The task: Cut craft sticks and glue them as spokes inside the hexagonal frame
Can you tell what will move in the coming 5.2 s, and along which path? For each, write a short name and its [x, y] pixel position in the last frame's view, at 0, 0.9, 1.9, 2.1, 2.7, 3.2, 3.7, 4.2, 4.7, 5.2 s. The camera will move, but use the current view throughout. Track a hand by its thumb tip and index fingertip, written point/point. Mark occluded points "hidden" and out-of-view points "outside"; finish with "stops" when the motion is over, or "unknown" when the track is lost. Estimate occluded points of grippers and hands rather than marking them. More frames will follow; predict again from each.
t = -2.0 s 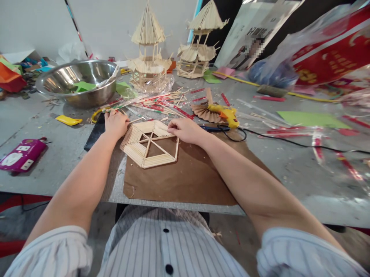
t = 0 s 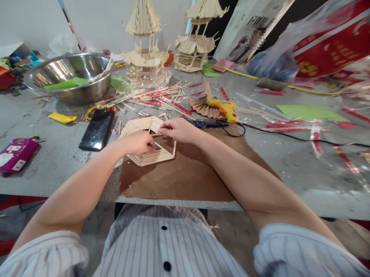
thin wooden craft stick: [158, 136] [156, 136] [157, 146] [158, 146] [158, 145] [158, 146] [158, 142] [159, 133] [155, 135] [157, 137]
blue pipe cutter: [203, 124] [203, 124] [203, 124] [203, 124] [203, 124] [203, 124] [200, 137] [197, 130] [212, 103] [217, 102]
left hand: [154, 151]/[154, 153] [154, 151]/[154, 154] [153, 152]/[153, 154] [153, 152]/[154, 154] [154, 152]/[154, 154] [154, 152]/[154, 153] [157, 144]/[154, 148] [161, 135]/[162, 135] [161, 129]/[160, 133] [165, 129]/[164, 133]
right hand: [159, 132]/[161, 136] [160, 134]/[161, 138] [162, 150]/[162, 148] [161, 150]/[162, 148] [160, 151]/[163, 148] [161, 151]/[164, 149] [172, 121]/[174, 123] [197, 139]/[204, 135] [209, 120]/[214, 113] [208, 122]/[203, 121]

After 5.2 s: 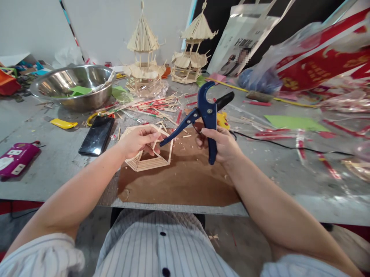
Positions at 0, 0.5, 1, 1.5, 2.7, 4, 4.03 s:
thin wooden craft stick: [155, 143] [165, 148] [166, 140] [164, 140] hidden [159, 137] [159, 137]
blue pipe cutter: [206, 114] [211, 119] [190, 134] [182, 140] [179, 141] [188, 132] [188, 132]
left hand: [162, 136]/[161, 140] [170, 151]/[167, 155] [164, 143]/[167, 140] [165, 144]/[168, 141] [165, 145]/[170, 143] [161, 140]/[163, 138] [161, 140]/[163, 138]
right hand: [201, 130]/[197, 129] [200, 139]/[181, 134] [189, 146]/[190, 129] [186, 152]/[182, 133] [188, 154]/[181, 138] [191, 144]/[190, 131] [191, 144]/[190, 130]

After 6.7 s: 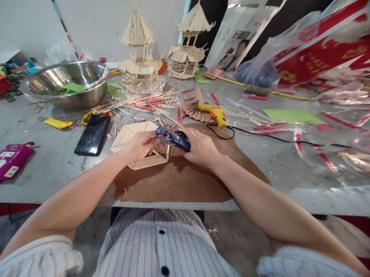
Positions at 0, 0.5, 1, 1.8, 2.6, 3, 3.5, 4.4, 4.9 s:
thin wooden craft stick: hidden hidden hidden [161, 139] [156, 140] [154, 149] [151, 154] stops
blue pipe cutter: [175, 138] [175, 139] [175, 139] [179, 131] [190, 128] [192, 127] [188, 131] [186, 131] [189, 132]
left hand: [159, 141]/[164, 143] [159, 140]/[161, 146] [159, 139]/[158, 146] [161, 139]/[162, 143] [154, 144]/[153, 144] [151, 151]/[151, 152] [150, 156]/[150, 156] stops
right hand: [182, 149]/[178, 133] [183, 150]/[177, 133] [183, 150]/[179, 136] [184, 143]/[184, 131] [202, 128]/[194, 113] [194, 134]/[199, 116] [187, 138]/[198, 121] [186, 138]/[196, 124] [187, 134]/[193, 126]

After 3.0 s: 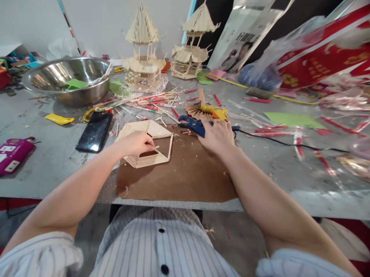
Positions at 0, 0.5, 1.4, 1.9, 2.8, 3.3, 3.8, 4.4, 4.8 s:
thin wooden craft stick: [156, 148] [153, 152] [153, 154] [153, 153] [150, 148] [150, 144] [149, 138] [148, 122] [150, 124]
blue pipe cutter: [195, 126] [191, 130] [190, 131] [193, 132] [194, 137] stops
yellow hot glue gun: [216, 112] [216, 112] [216, 112] [216, 112] [219, 109] [217, 103] [218, 97] [198, 128] [189, 144]
left hand: [153, 149]/[153, 151] [152, 154]/[152, 154] [153, 155]/[153, 156] [152, 153]/[152, 155] [152, 146]/[152, 147] [153, 145]/[152, 143] [154, 135]/[151, 136] [151, 123]/[147, 125] [152, 122]/[149, 125]
right hand: [196, 133]/[202, 116] [189, 138]/[200, 121] [187, 138]/[198, 124] [189, 134]/[195, 125] [216, 114]/[224, 113] [224, 109]/[221, 115] [207, 111]/[212, 109] [185, 139]/[186, 133] [179, 151]/[182, 147]

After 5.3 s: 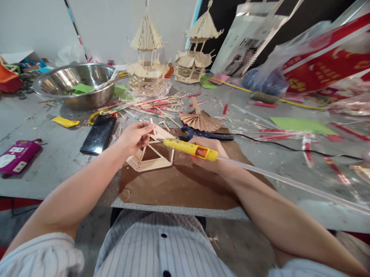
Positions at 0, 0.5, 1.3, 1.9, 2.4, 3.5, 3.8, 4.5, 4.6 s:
thin wooden craft stick: [153, 129] [153, 128] [155, 129] [160, 141] [160, 141] [159, 141] [159, 141] [159, 139] [158, 135]
yellow hot glue gun: [192, 149] [192, 149] [195, 145] [203, 136] [203, 136] [201, 138] [201, 138] [205, 135] [204, 136]
left hand: [156, 127]/[153, 130] [156, 127]/[154, 130] [158, 129]/[155, 131] [164, 137]/[161, 139] [163, 137]/[161, 139] [164, 136]/[161, 138] [163, 136]/[161, 138] [162, 135]/[160, 137] [161, 132]/[158, 134]
right hand: [181, 156]/[183, 153] [182, 156]/[184, 153] [184, 152]/[189, 151] [187, 145]/[187, 138] stops

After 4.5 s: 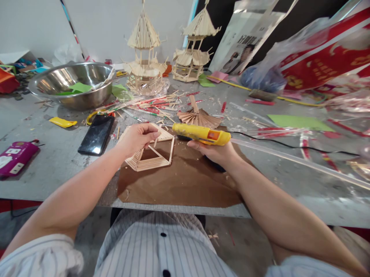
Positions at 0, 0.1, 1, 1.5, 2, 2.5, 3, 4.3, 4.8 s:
thin wooden craft stick: [157, 138] [156, 134] [155, 132] [153, 151] [152, 154] [151, 157] stops
yellow hot glue gun: [202, 134] [202, 135] [191, 144] [204, 136] [202, 137] stops
left hand: [160, 134]/[158, 137] [159, 132]/[156, 133] [158, 130]/[155, 131] [155, 152]/[154, 153] [153, 156]/[152, 156] [153, 158]/[152, 159] stops
right hand: [187, 144]/[186, 137] [186, 146]/[186, 138] [181, 155]/[186, 153] [188, 146]/[188, 142] [187, 148]/[187, 143] stops

